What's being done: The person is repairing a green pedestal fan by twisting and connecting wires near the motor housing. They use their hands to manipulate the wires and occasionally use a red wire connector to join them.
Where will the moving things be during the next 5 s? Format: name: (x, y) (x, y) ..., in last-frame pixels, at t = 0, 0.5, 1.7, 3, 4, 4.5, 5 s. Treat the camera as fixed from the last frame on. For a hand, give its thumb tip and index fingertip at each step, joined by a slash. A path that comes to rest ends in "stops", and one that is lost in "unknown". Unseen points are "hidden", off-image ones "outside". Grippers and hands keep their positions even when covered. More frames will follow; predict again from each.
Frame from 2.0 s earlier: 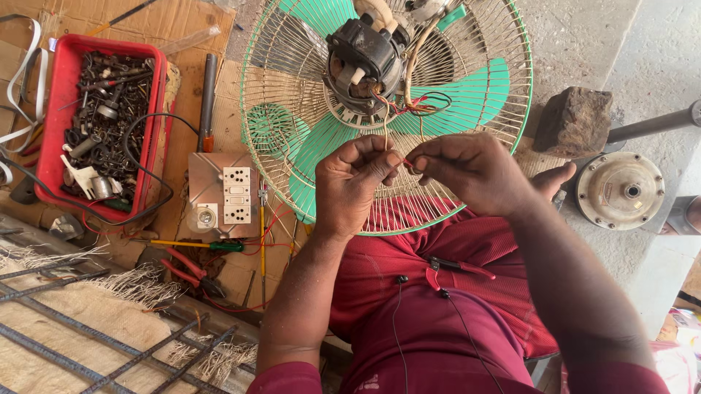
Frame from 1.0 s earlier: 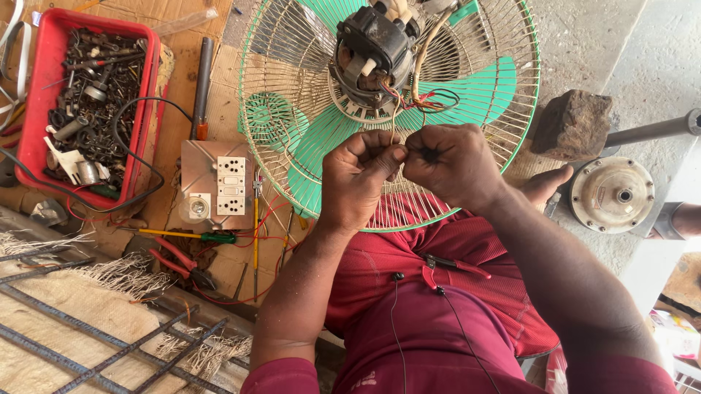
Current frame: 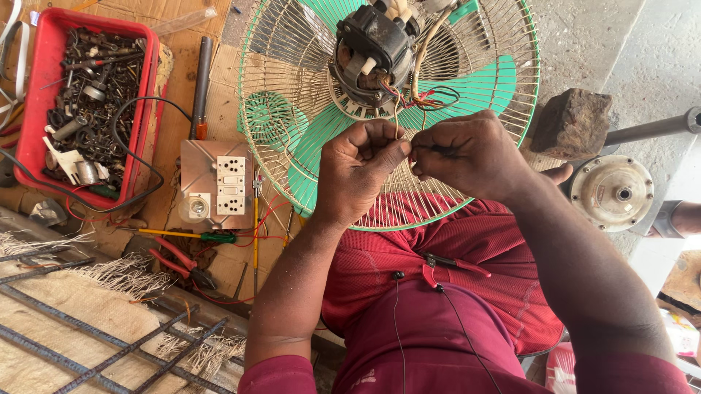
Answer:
thin fan motor wires: (399, 118) (401, 115) (396, 117) (414, 110) (412, 105) (425, 101) (433, 86)
strip of red insulating tape: (411, 158) hidden (409, 156) (425, 139) (423, 140) (431, 131) (438, 116)
left hand: (404, 147)/(401, 139) (408, 145)/(404, 137) (397, 148)/(391, 139) (422, 178)/(415, 147) (408, 143)/(408, 141) (408, 131)/(420, 121) (423, 103)/(423, 100)
right hand: (419, 160)/(415, 155) (412, 152)/(419, 146) (417, 156)/(408, 156) (435, 146)/(444, 143) (433, 133)/(430, 132) (437, 138)/(436, 116) (435, 131)/(445, 107)

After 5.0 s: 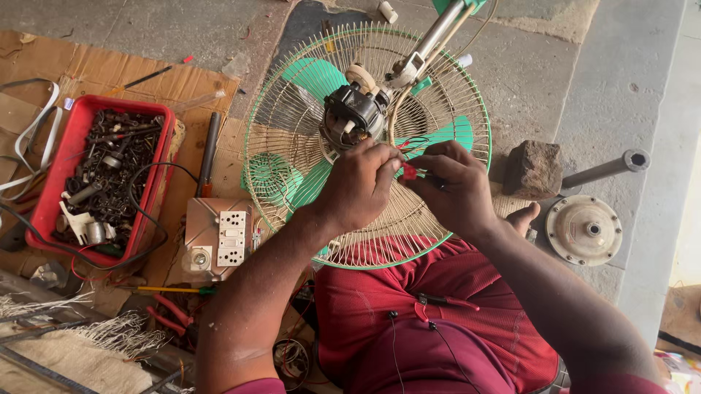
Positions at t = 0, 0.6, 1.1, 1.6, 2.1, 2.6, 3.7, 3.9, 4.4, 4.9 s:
strip of red insulating tape: (407, 172) (404, 166) (399, 177) (394, 171) (407, 155) (397, 178) (403, 188) (399, 179) (409, 173) (401, 156)
left hand: (394, 161)/(395, 160) (390, 172)/(398, 162) (403, 185)/(395, 180) (395, 204)/(391, 180) (394, 164)/(399, 157) (390, 162)/(397, 176) (405, 166)/(402, 183) (395, 157)/(403, 176) (398, 156)/(396, 181) (402, 185)/(403, 167)
right hand: (407, 184)/(413, 165) (412, 154)/(411, 161) (420, 143)/(409, 140) (410, 181)/(401, 170) (416, 143)/(415, 137) (424, 168)/(413, 133) (429, 138)/(415, 120) (416, 187)/(400, 161) (408, 179)/(406, 166) (403, 148)/(400, 138)

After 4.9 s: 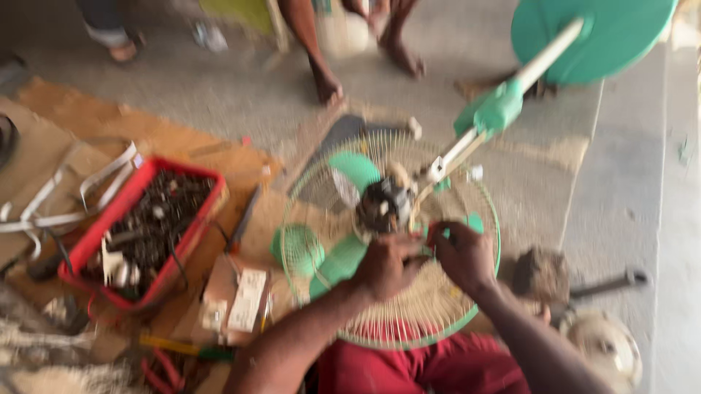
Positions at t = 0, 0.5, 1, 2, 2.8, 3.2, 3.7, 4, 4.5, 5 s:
thin fan motor wires: (422, 230) (421, 229) (421, 229) (426, 237) (424, 243) (430, 246) (422, 246) (422, 241) (420, 260) (422, 254)
strip of red insulating tape: (430, 233) (433, 266) (443, 240) (454, 271) (455, 272) (450, 267) (446, 262) (432, 260) (424, 285) (429, 297)
left hand: (431, 258)/(433, 243) (426, 244)/(431, 255) (429, 249)/(427, 253) (437, 285)/(397, 240) (432, 278)/(429, 275) (425, 270)/(430, 271) (418, 281)/(424, 259) (424, 278)/(417, 247) (423, 294)/(423, 286) (439, 317)/(431, 299)
right hand: (432, 226)/(430, 218) (435, 266)/(430, 235) (455, 241)/(450, 227) (469, 280)/(461, 266) (474, 273)/(469, 264) (462, 259)/(459, 254) (469, 260)/(464, 245) (454, 268)/(445, 254) (441, 298)/(434, 274) (434, 317)/(428, 286)

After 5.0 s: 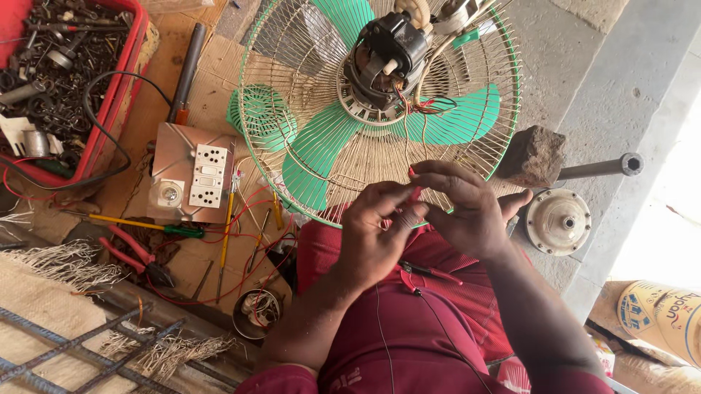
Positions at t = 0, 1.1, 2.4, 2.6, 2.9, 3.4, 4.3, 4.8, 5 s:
thin fan motor wires: (414, 137) (416, 124) (421, 133) (434, 128) (430, 122) (418, 135) (413, 141) stops
strip of red insulating tape: (415, 188) (415, 152) (433, 167) (451, 150) (440, 152) (416, 167) (404, 182) (401, 185) (400, 188)
left hand: (424, 211)/(417, 191) (425, 169)/(416, 132) (418, 163)/(423, 154) (406, 159)/(411, 154) (431, 161)/(437, 130) (412, 173)/(416, 171) (399, 194)/(403, 195) (398, 202)/(400, 199) (397, 205)/(397, 203)
right hand: (417, 209)/(417, 176) (441, 172)/(428, 152) (442, 174)/(438, 162) (460, 153)/(458, 146) (447, 151)/(439, 146) (435, 183)/(436, 166) (421, 179)/(425, 171) (416, 175)/(424, 167) (414, 171)/(422, 164)

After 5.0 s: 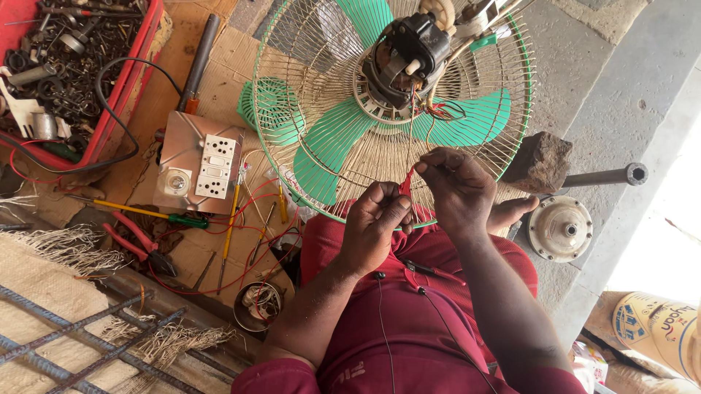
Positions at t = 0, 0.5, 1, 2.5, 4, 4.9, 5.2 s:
thin fan motor wires: (419, 140) (435, 124) (435, 124) (418, 146) (421, 143) (411, 139) (406, 141)
strip of red insulating tape: (406, 184) (442, 255) hidden hidden hidden hidden hidden
left hand: (403, 201)/(404, 199) (430, 267)/(428, 261) (438, 252)/(441, 245) (401, 172)/(403, 172) (413, 182)/(408, 164) (375, 162)/(369, 168) (365, 165)/(364, 190)
right hand: (421, 168)/(429, 161) (466, 155)/(471, 144) (464, 250)/(461, 237) (413, 201)/(410, 179) (425, 186)/(423, 171) (395, 181)/(394, 164) (394, 190)/(396, 176)

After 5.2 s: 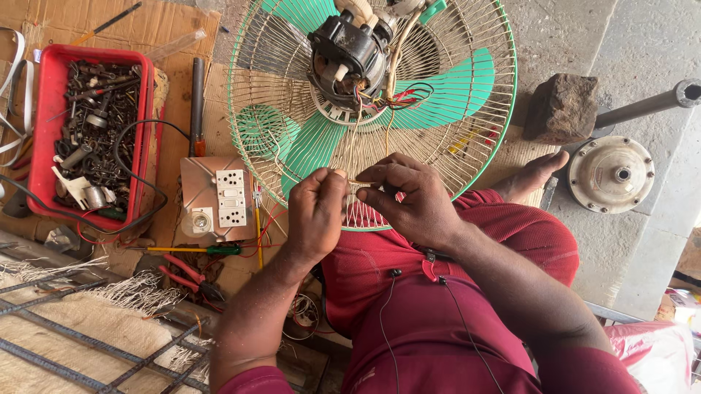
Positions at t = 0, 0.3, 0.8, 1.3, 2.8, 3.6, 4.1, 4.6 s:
thin fan motor wires: (372, 140) (376, 141) (389, 132) (392, 141) (387, 111) (389, 110) (411, 94) (413, 126)
left hand: (336, 175)/(340, 200) (353, 164)/(363, 169) (375, 137)/(381, 139) (385, 176)/(387, 173) (380, 124)/(382, 137) (303, 132)/(315, 123) (399, 136)/(389, 115) (398, 112)/(411, 116)
right hand: (362, 196)/(361, 182) (369, 199)/(375, 187) (387, 185)/(398, 182) (388, 199)/(394, 179) (412, 126)/(407, 129) (501, 146)/(492, 141) (560, 154)/(560, 147) (607, 100)/(595, 97)

